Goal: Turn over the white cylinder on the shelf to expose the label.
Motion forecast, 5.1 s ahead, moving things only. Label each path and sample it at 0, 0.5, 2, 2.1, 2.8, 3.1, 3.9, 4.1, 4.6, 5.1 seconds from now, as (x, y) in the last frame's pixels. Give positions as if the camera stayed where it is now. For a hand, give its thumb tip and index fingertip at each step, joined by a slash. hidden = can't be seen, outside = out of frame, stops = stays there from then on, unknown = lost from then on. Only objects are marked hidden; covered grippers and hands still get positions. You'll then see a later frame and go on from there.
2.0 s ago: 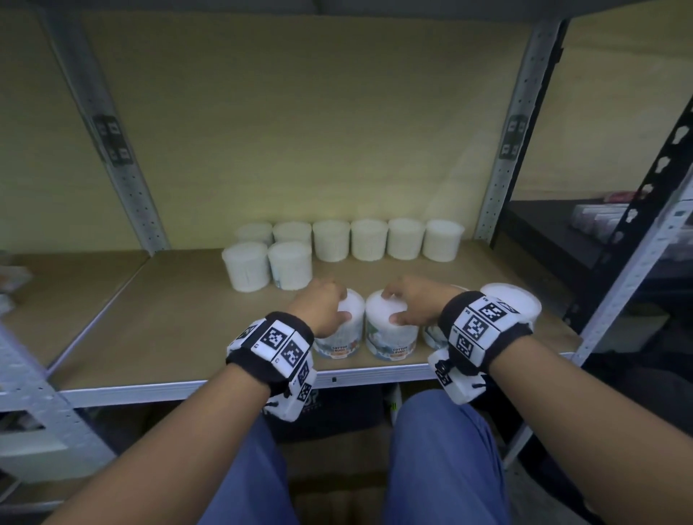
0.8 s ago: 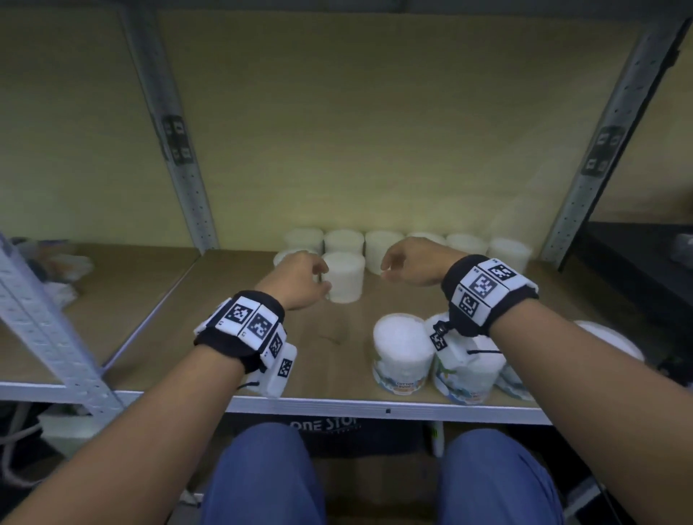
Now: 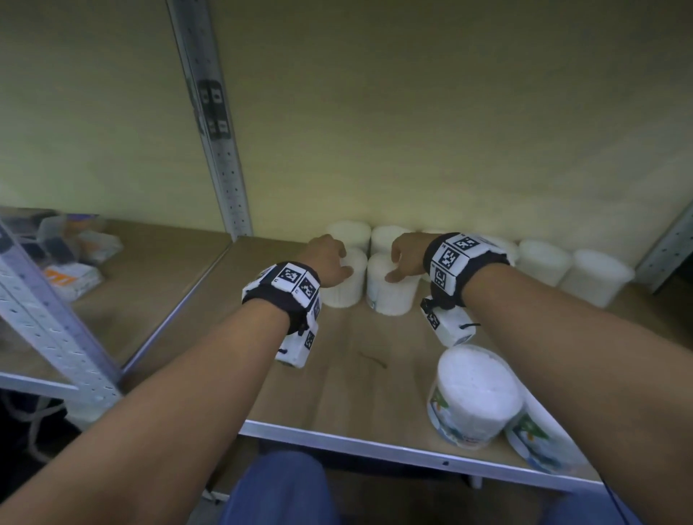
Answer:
right hand: (380, 268)/(398, 255) (397, 278)/(392, 257) (393, 277)/(391, 255) (396, 277)/(387, 258) (390, 278)/(387, 256) (393, 280)/(385, 258) (391, 281)/(387, 260) (391, 280)/(388, 260) (392, 288)/(389, 265) (392, 293)/(387, 263)

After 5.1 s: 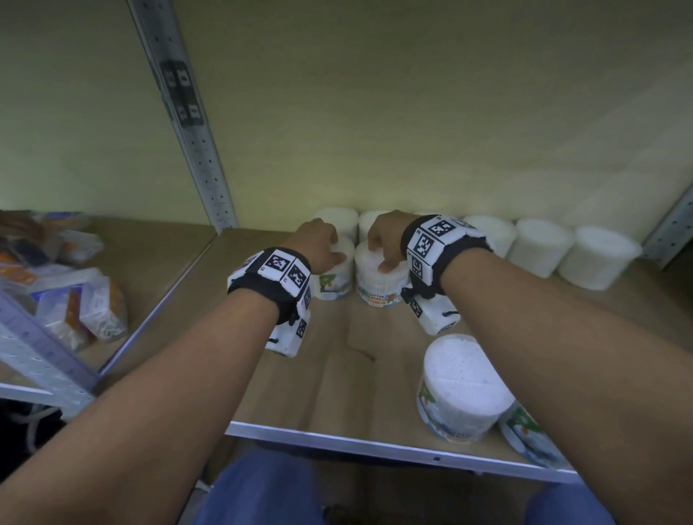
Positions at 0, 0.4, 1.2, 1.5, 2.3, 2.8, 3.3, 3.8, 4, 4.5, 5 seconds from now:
white cylindrical tub with label: (334, 272) (329, 271) (329, 272) (331, 272) (310, 305) (298, 357) (304, 368) (305, 370) (312, 376) (312, 376) hidden
white cylindrical tub with label: (381, 277) (382, 276) (381, 276) (381, 277) (369, 312) (366, 367) (377, 384) (380, 385) (381, 380) (381, 380) hidden
left hand: (345, 252)/(332, 235) (329, 254)/(338, 235) (319, 257)/(336, 240) (335, 252)/(332, 232) (314, 291)/(318, 270) (302, 343)/(307, 317) (311, 356)/(318, 328) (313, 352)/(320, 321) (337, 319)/(340, 288) (464, 248)/(458, 228) (556, 233)/(542, 216)
right hand: (380, 281)/(375, 250) (378, 264)/(374, 238) (379, 265)/(372, 240) (378, 266)/(371, 239) (365, 304)/(357, 269) (363, 364)/(352, 320) (376, 385)/(363, 337) (375, 371)/(364, 332) (411, 328)/(398, 304) (553, 252)/(551, 240) (613, 235)/(624, 235)

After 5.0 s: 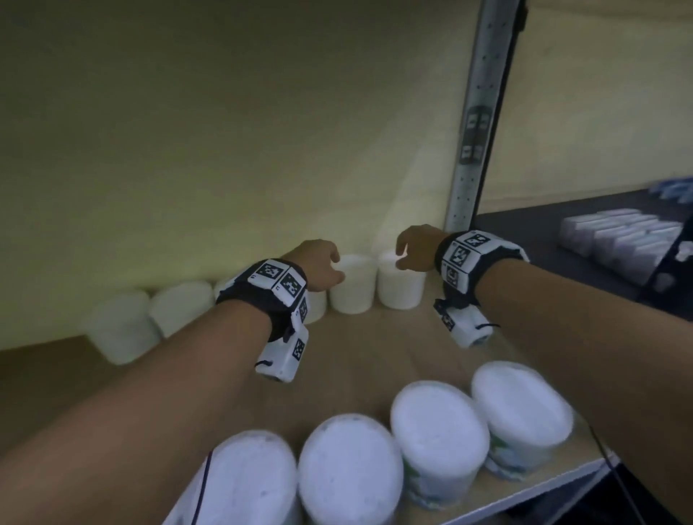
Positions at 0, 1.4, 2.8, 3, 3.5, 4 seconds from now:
left hand: (345, 273)/(336, 256) (364, 270)/(352, 257) stops

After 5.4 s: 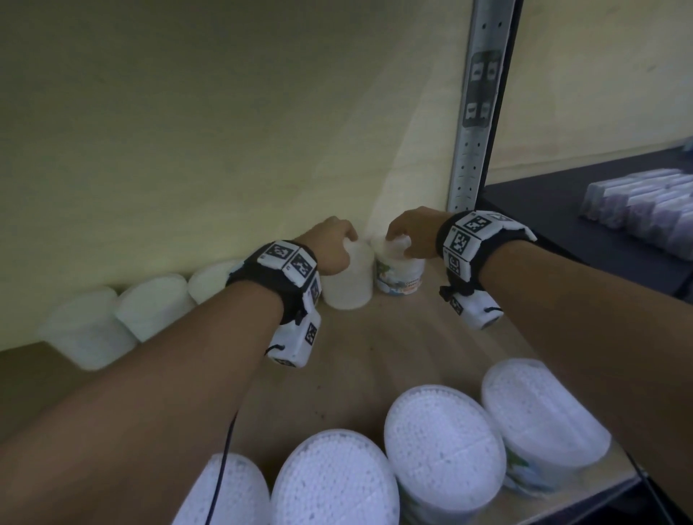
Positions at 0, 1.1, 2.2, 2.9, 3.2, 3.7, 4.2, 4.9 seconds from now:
white cylindrical tub with label: (348, 279) (350, 280) (349, 279) (351, 292) (369, 319) (395, 359) (400, 364) (386, 376)
white cylindrical tub with label: (398, 268) (400, 269) (399, 268) (406, 280) (429, 306) (463, 342) (468, 346) (443, 332)
left hand: (341, 254)/(353, 236) (362, 256)/(342, 245) (356, 250)/(345, 234) (364, 270)/(350, 250) (381, 299)/(362, 278) (403, 356)/(393, 332) (414, 367)/(398, 331) (270, 302)/(265, 280)
right hand: (403, 248)/(389, 229) (404, 248)/(388, 231) (404, 248)/(388, 231) (402, 263)/(394, 240) (425, 295)/(426, 266) (468, 342)/(449, 303) (475, 357)/(455, 313) (370, 278)/(371, 267)

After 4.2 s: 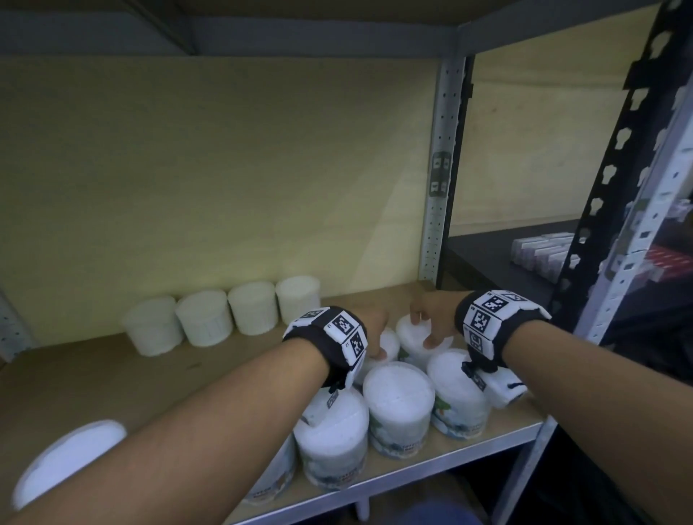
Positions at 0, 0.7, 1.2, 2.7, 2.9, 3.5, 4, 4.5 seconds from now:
white cylindrical tub with label: (377, 353) (365, 361) stops
white cylindrical tub with label: (422, 341) (406, 332) hidden hidden hidden hidden hidden hidden
left hand: (385, 351)/(377, 330) (292, 305)/(288, 292) (251, 296)/(247, 281) (258, 301)/(250, 289) stops
right hand: (425, 347)/(416, 321) (359, 293)/(360, 287) (303, 286)/(308, 278) (285, 292)/(303, 281) (288, 292)/(303, 281) (290, 293)/(301, 282) (305, 286)/(295, 280) (288, 295)/(301, 278)

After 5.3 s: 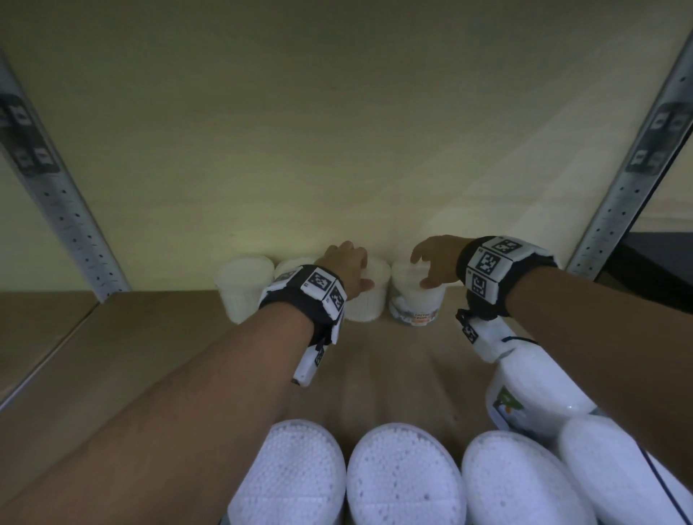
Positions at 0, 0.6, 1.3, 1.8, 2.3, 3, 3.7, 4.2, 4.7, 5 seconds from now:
white cylindrical tub with label: (367, 293) (367, 294) (366, 296) (366, 297) (370, 298) (369, 297) (367, 309) (375, 367) (387, 395) (389, 396)
white cylindrical tub with label: (416, 296) (418, 296) (420, 298) (419, 298) (419, 298) (418, 298) (423, 311) (431, 361) (446, 384) (459, 394)
left hand: (372, 280)/(360, 266) (372, 281)/(362, 265) (380, 260)/(366, 242) (369, 281)/(371, 259) (382, 278)/(367, 260) (383, 279)/(364, 262) (377, 295)/(379, 271) (382, 358)/(388, 318) (390, 408)/(395, 356) (391, 409)/(394, 359)
right hand: (418, 279)/(416, 254) (409, 278)/(414, 254) (413, 285)/(419, 262) (413, 283)/(422, 263) (414, 281)/(421, 263) (413, 279)/(420, 259) (424, 295)/(425, 271) (425, 360)/(417, 314) (449, 407)/(437, 357) (459, 404)/(460, 358)

